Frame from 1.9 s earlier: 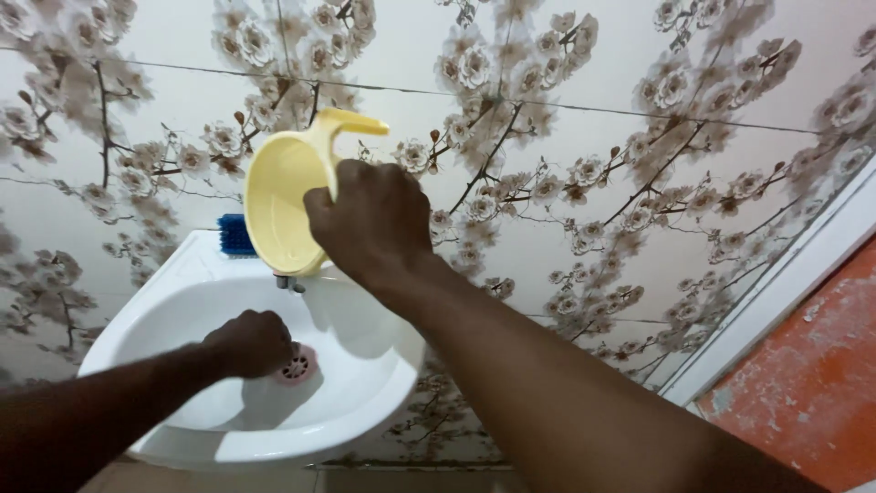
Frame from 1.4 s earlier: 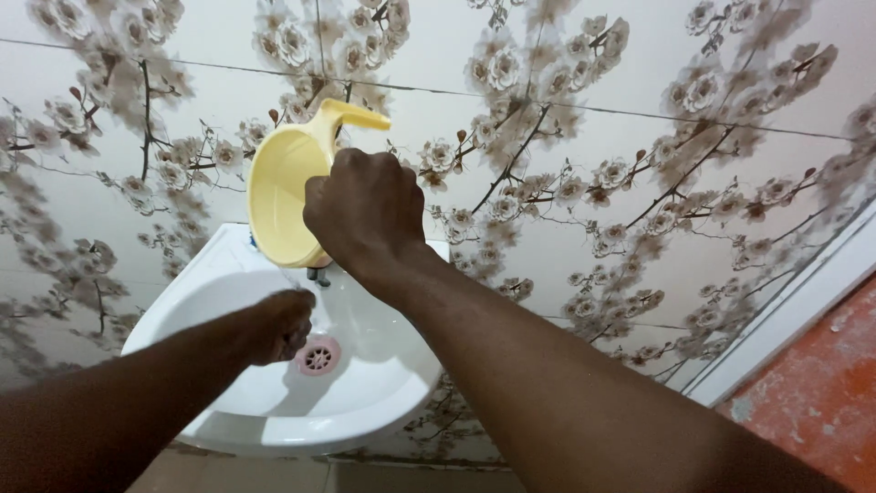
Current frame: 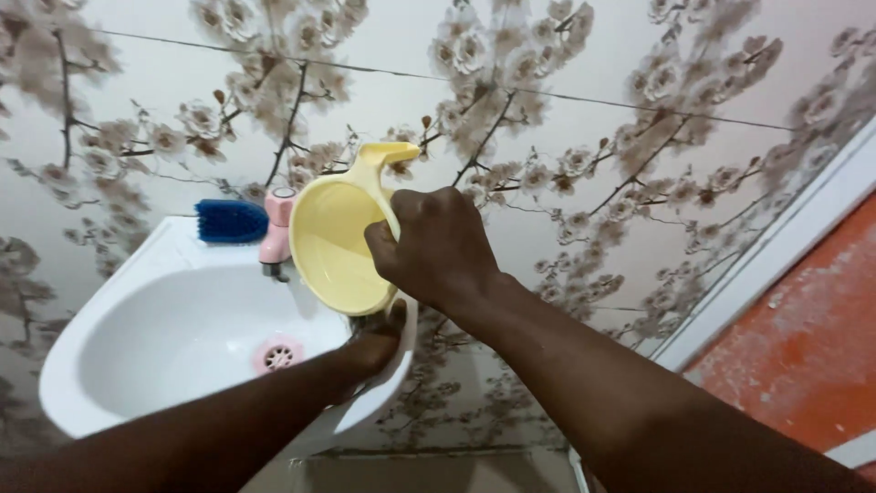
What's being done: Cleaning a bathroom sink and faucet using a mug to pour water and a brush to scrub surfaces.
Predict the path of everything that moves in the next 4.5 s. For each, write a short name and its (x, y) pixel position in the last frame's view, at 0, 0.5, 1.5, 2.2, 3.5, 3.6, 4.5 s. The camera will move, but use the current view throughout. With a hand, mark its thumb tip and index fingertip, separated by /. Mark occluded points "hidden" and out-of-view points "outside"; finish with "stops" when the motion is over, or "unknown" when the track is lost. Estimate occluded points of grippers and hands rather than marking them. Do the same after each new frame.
yellow plastic mug: (348, 242) (378, 227) (321, 200) (237, 176) (371, 178) (397, 184) (361, 230)
left hand: (404, 321)/(387, 299) (403, 337)/(389, 307) (384, 334)/(395, 292) (243, 294)/(206, 264) (304, 303)/(292, 310) (327, 284)/(315, 294) (316, 213)/(293, 204)
right hand: (380, 226)/(405, 230) (407, 214)/(429, 210) (358, 181)/(385, 185) (264, 166)/(289, 180) (414, 154)/(427, 160) (438, 166)/(449, 172) (393, 219)/(400, 231)

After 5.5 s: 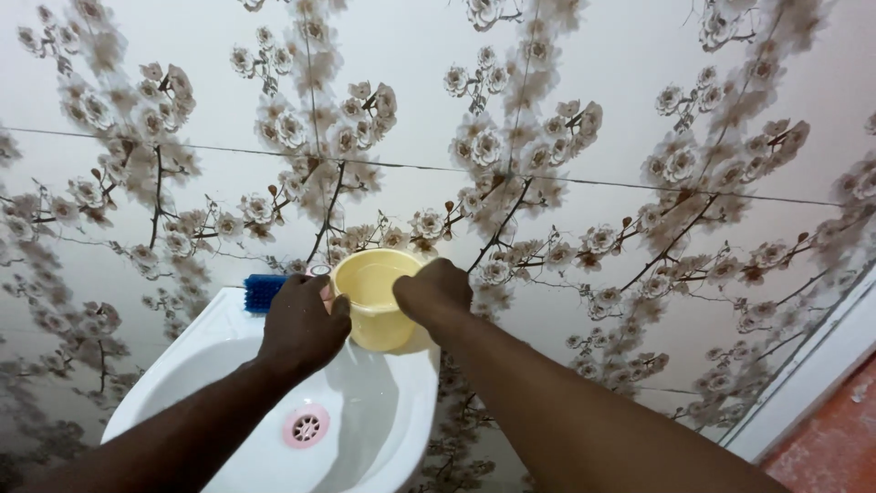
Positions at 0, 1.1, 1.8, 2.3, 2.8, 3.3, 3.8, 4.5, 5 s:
blue scrub brush: (266, 293) (261, 296) hidden hidden (230, 304) (206, 328) (185, 357) (215, 426) (161, 445)
left hand: (343, 299)/(332, 291) (256, 353)/(248, 324) (227, 424)/(224, 388) (216, 462)/(217, 429) (216, 453)/(212, 434) (219, 445)/(220, 430) (207, 452)/(209, 433) (196, 452)/(199, 442) (149, 421)/(168, 425)
right hand: (403, 292)/(421, 288) (282, 313)/(284, 290) (270, 325)/(257, 300) (264, 328)/(256, 295) (252, 330)/(249, 296) (233, 344)/(223, 311) (178, 404)/(220, 329) (189, 455)/(253, 401) (153, 458)/(205, 422)

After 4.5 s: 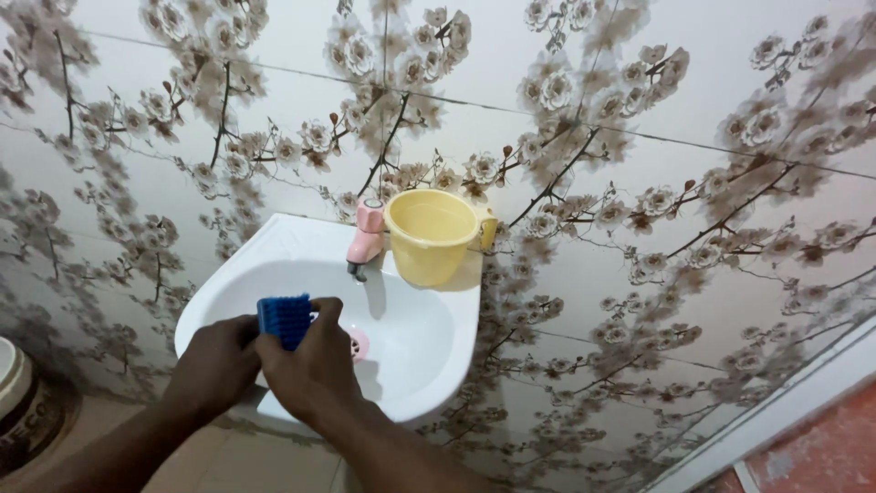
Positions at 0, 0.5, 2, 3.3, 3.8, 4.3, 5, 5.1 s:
blue scrub brush: (283, 322) (234, 333) (207, 382) (195, 385) (177, 381) (185, 381) stops
left hand: (263, 344)/(263, 336) (229, 309)/(241, 317) (147, 386)/(178, 398) (172, 386)/(189, 384) (150, 382)/(172, 384) (138, 380)/(165, 397) (139, 373)/(167, 391) (144, 375)/(168, 395)
right hand: (267, 340)/(317, 306) (240, 337)/(276, 317) (279, 347)/(293, 354) (264, 344)/(285, 356) (256, 351)/(280, 364) (260, 351)/(283, 365) (263, 359)/(279, 367) (269, 369)/(280, 369)

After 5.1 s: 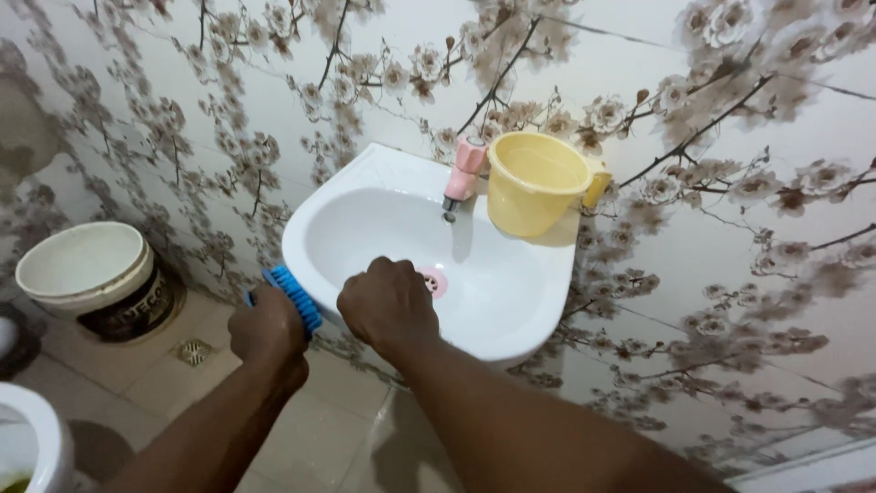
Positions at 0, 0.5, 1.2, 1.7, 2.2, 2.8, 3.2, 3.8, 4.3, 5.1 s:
blue scrub brush: (294, 299) (302, 307) (310, 314) (293, 288) (283, 277) (296, 296) (302, 303) (297, 288) (287, 279) (282, 271)
left hand: (259, 282)/(274, 305) (266, 295)/(290, 307) (267, 301)/(289, 317) (257, 279)/(268, 299) (247, 267)/(259, 288) (253, 288)/(271, 308) (265, 288)/(279, 305) (259, 278)/(270, 299) (251, 266)/(263, 282) (248, 262)/(254, 282)

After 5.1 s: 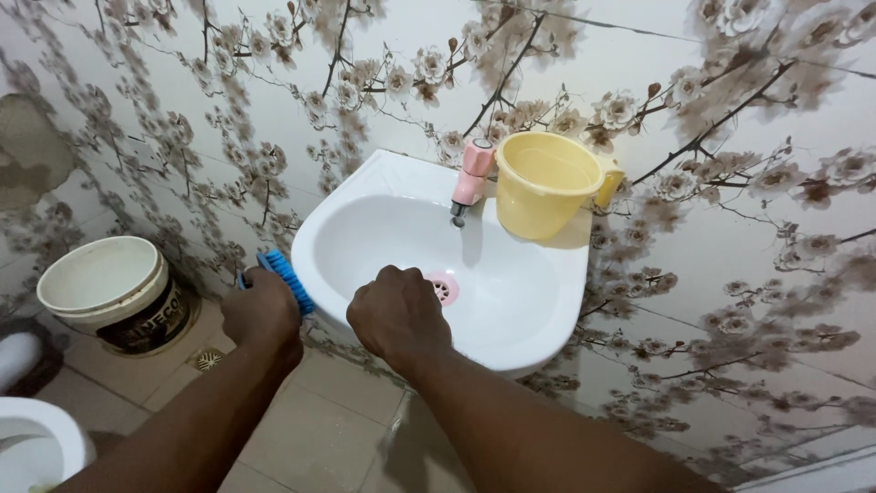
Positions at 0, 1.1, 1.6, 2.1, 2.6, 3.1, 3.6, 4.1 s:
blue scrub brush: (283, 281) (307, 316) (282, 281) (299, 307) (307, 315) (283, 280) (299, 313) (304, 304)
left hand: (249, 273)/(256, 292) (269, 301)/(302, 318) (247, 272)/(256, 293) (257, 296)/(290, 312) (268, 304)/(296, 321) (249, 269)/(261, 290) (259, 301)/(288, 319) (265, 289)/(278, 312)
right hand: (375, 306)/(386, 321) (368, 288)/(381, 305) (367, 296)/(382, 320) (368, 290)/(381, 308) (368, 292)/(380, 309) (369, 290)/(383, 310) (364, 294)/(377, 312) (375, 305)/(388, 315)

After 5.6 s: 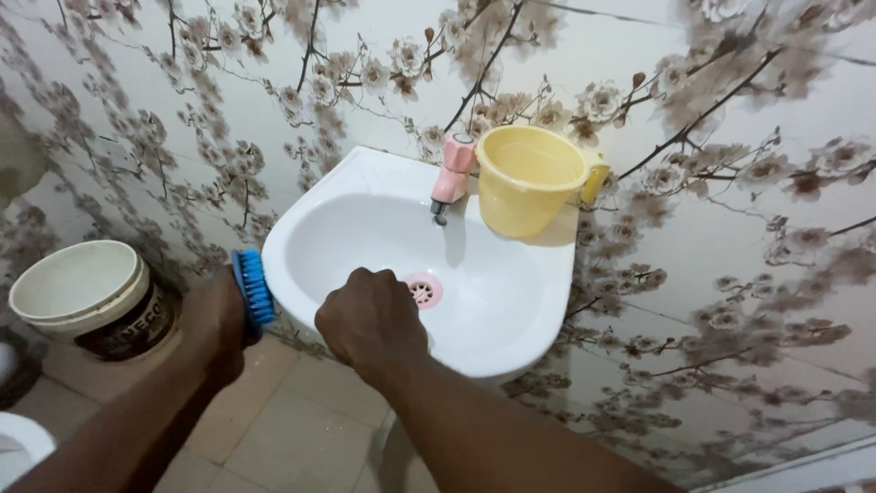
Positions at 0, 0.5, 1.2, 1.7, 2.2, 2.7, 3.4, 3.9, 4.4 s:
blue scrub brush: (252, 289) (244, 245) (243, 221) (258, 198) (268, 188) (271, 187) (285, 183) (292, 183) (282, 178)
left hand: (231, 269)/(258, 286) (240, 217)/(259, 238) (234, 203)/(241, 223) (250, 167)/(258, 197) (263, 166)/(276, 183) (275, 161)/(285, 182) (281, 158)/(287, 179) (287, 161)/(301, 179) (286, 164)/(296, 187)
right hand: (361, 329)/(364, 323) (351, 321)/(358, 312) (285, 281)/(309, 294) (235, 270)/(271, 282) (246, 261)/(284, 290) (243, 254)/(301, 269) (229, 242)/(295, 245) (230, 241)/(297, 246) (238, 228)/(296, 234)

